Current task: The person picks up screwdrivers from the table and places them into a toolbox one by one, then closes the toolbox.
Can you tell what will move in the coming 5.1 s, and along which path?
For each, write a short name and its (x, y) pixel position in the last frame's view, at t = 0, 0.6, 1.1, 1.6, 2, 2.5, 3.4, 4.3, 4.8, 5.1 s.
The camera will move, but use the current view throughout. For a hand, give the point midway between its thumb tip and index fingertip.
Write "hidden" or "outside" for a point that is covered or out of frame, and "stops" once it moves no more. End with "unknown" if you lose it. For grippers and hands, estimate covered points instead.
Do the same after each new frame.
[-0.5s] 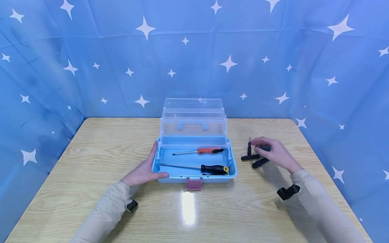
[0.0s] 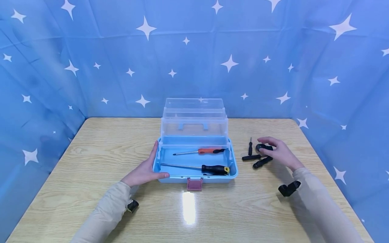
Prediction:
stubby green-handled screwdriver: (267, 148) (267, 148) (265, 145) (259, 140) (254, 138) (250, 133) (233, 120) (216, 113) (207, 112) (199, 112)
right hand: (264, 144) (266, 146) (264, 144) (259, 139) (254, 136) (249, 132) (232, 120) (215, 113) (205, 113) (196, 113)

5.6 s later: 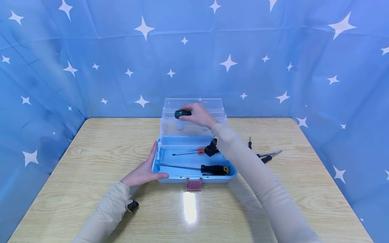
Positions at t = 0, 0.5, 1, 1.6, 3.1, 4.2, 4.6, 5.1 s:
right hand: (183, 114) (187, 111) (196, 108) (211, 112) (246, 130) (256, 143) stops

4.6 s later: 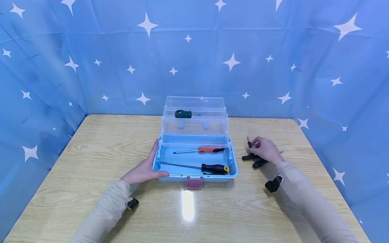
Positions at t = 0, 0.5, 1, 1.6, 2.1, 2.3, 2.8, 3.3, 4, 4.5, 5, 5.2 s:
small black screwdriver: (250, 144) (246, 144) (246, 139) (245, 127) (237, 116) (232, 114) (222, 113) (212, 110) (207, 114) stops
right hand: (255, 147) (255, 144) (254, 141) (254, 129) (247, 118) (242, 115) (232, 113) (222, 111) (221, 110) (231, 111) (240, 118) (245, 121)

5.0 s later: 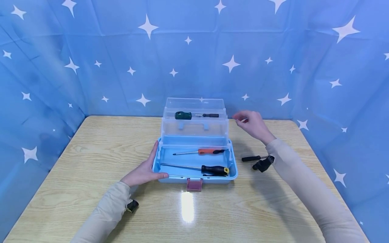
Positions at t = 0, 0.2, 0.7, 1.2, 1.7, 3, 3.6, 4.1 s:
slim black-handled screwdriver: (259, 157) (259, 157) (259, 157) (259, 157) (259, 157) (258, 156) (253, 150) (252, 146)
right hand: (239, 119) (244, 123) (250, 131) (254, 142) (259, 154) (258, 155) (254, 150) (254, 145)

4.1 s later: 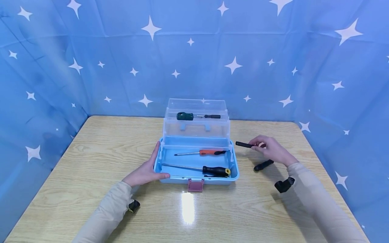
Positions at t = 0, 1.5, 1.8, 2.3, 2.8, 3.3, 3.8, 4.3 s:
slim black-handled screwdriver: (253, 146) (236, 135) (230, 133) (219, 132) (208, 132) (197, 135) (188, 139) (187, 140)
right hand: (255, 146) (238, 135) (231, 133) (220, 132) (209, 132) (198, 135) (188, 139) (190, 138)

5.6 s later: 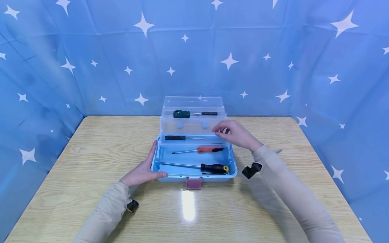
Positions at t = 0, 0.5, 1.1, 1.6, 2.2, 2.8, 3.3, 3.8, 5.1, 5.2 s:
thick black-handled screwdriver: (278, 152) (278, 152) (278, 152) (278, 152) (270, 161) (265, 156) (254, 148) (238, 141) (200, 134) (200, 135)
right hand: (219, 133) (240, 134) (259, 142) (266, 152) (271, 158) (266, 152) (254, 144) (242, 137) (201, 134) (200, 134)

